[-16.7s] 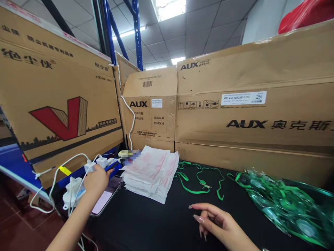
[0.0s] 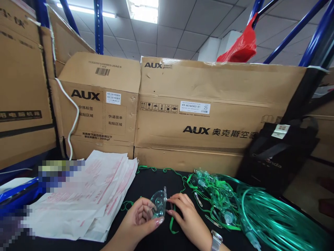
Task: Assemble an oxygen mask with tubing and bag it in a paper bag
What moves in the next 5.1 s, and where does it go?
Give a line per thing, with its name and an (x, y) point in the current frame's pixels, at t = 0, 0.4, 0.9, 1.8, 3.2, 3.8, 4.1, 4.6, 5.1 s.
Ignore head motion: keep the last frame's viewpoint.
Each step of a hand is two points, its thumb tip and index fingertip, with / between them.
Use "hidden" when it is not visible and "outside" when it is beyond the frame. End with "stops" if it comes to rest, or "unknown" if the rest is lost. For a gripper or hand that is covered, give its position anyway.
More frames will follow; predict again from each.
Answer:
clear oxygen mask: (158, 204) (155, 203) (150, 205) (150, 205) (154, 220) (155, 231) (156, 233) (162, 236) (166, 233)
metal nose clip strip: (172, 206) (172, 206) (172, 206) (178, 211) (174, 210) (165, 221) (166, 225) (173, 225) (173, 223)
green elastic strap: (172, 222) (177, 221) (185, 236) (187, 201) stops
left hand: (161, 218)/(154, 211) (160, 218)/(151, 213) (158, 213)/(149, 212) (160, 216)/(147, 213) (168, 230)/(156, 225) outside/(163, 232) (171, 250)/(165, 233) (163, 218)/(158, 231) (163, 215)/(154, 231)
right hand: (170, 211)/(165, 203) (176, 203)/(171, 203) (172, 211)/(178, 204) (175, 206)/(178, 202) (178, 208)/(174, 200) (171, 219)/(173, 213) (171, 221)/(173, 214) (173, 210)/(165, 217) (176, 220)/(172, 224)

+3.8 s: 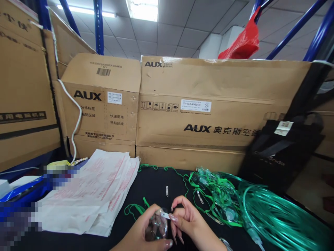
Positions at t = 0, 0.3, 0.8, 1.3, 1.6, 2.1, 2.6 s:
clear oxygen mask: (157, 226) (158, 228) (164, 230) (167, 228) (169, 230) (167, 235) (169, 233)
metal nose clip strip: (166, 215) (167, 218) (173, 219) (174, 216) (173, 215) (170, 222) (173, 215)
left hand: (172, 245)/(165, 227) (173, 244)/(167, 228) (164, 213)/(160, 226) (165, 210)/(156, 226) (166, 214)/(158, 228) (167, 217)/(158, 228) (163, 218)/(161, 225)
right hand: (173, 215)/(174, 209) (172, 216)/(174, 210) (174, 206)/(166, 213) (178, 215)/(173, 220) (175, 213)/(175, 221) (171, 222)/(171, 227) (174, 218)/(171, 225)

